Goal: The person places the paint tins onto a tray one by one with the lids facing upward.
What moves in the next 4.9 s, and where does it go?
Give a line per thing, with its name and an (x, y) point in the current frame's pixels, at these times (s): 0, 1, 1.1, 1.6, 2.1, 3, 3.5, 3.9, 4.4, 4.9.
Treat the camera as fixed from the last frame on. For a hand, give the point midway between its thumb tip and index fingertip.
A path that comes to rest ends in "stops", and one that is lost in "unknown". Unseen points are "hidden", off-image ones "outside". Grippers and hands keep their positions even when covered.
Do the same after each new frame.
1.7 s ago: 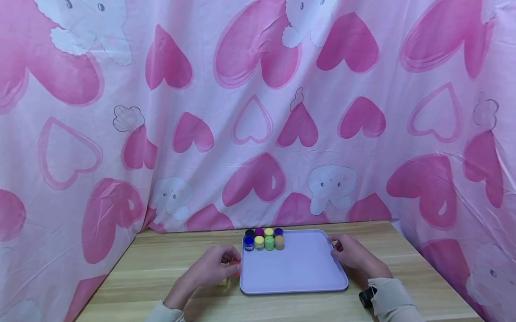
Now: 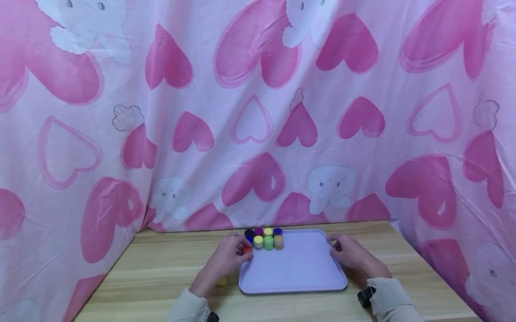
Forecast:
ochre yellow paint tin: (222, 282) (222, 282) (222, 282) (222, 282) (222, 282) (226, 277) (233, 267) (239, 256) (251, 246) (256, 247)
left hand: (252, 255) (251, 255) (251, 256) (238, 261) (224, 271) (226, 279) (234, 268) (241, 255) (254, 243) (261, 248)

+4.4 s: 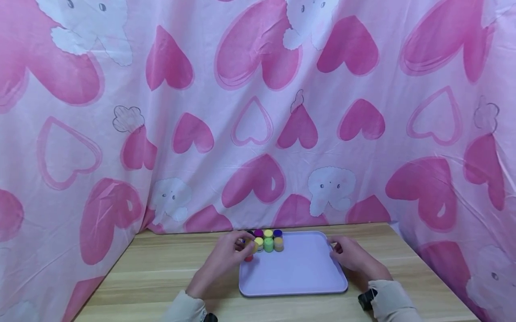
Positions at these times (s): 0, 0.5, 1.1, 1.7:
left hand: (255, 245) (261, 249) (262, 253) (262, 254)

